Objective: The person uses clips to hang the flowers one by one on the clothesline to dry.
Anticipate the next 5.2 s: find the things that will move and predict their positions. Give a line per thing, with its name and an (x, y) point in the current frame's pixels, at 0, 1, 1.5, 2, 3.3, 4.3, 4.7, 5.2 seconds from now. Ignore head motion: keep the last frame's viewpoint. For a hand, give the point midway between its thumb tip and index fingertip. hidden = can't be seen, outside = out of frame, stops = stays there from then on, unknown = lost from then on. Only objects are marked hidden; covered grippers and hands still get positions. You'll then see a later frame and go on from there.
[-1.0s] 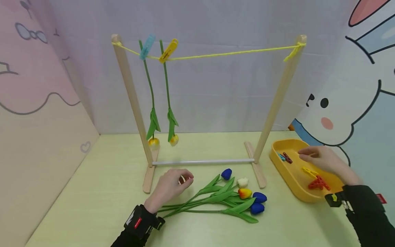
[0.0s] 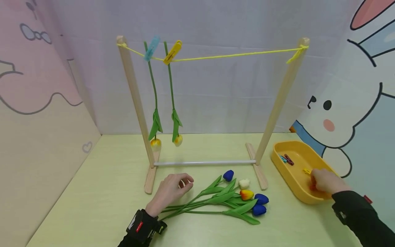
red clothespin: (314, 185) (289, 156) (259, 149) (230, 153) (243, 156) (246, 153) (245, 152) (246, 149)
blue tulip: (201, 194) (201, 194) (201, 194) (200, 195) (195, 167) (186, 157) (184, 157) (179, 163)
left hand: (192, 184) (192, 184) (192, 195) (189, 203) (180, 172) (165, 158) (166, 156) (162, 152)
right hand: (311, 183) (290, 154) (261, 146) (231, 152) (246, 149) (249, 146) stops

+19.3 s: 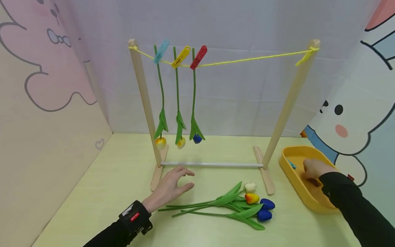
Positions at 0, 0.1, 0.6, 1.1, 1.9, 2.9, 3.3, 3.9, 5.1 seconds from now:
purple clothespin: (314, 182) (314, 182) (312, 167) (298, 157) (256, 160) (258, 161) (258, 161) (260, 161) (268, 157)
left hand: (193, 180) (194, 181) (195, 182) (197, 190) (197, 206) (196, 208) (198, 212) (197, 213) (198, 205)
right hand: (304, 175) (304, 176) (302, 163) (291, 146) (254, 154) (257, 155) (257, 155) (260, 155) (269, 150)

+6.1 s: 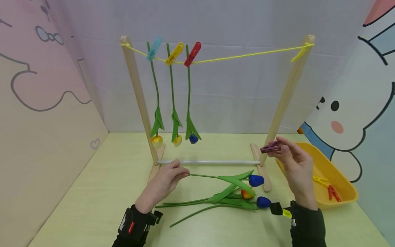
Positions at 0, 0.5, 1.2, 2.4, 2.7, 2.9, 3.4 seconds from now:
purple clothespin: (270, 148) (277, 148) (281, 144) (287, 151) (279, 144) (280, 142) (276, 139)
blue tulip: (218, 178) (212, 166) (211, 173) (199, 160) (195, 160) (192, 161) (189, 160)
left hand: (188, 176) (185, 171) (182, 167) (176, 156) (174, 156) (173, 155) (174, 147)
right hand: (279, 142) (285, 143) (290, 143) (291, 143) (287, 142) (287, 142) (285, 136)

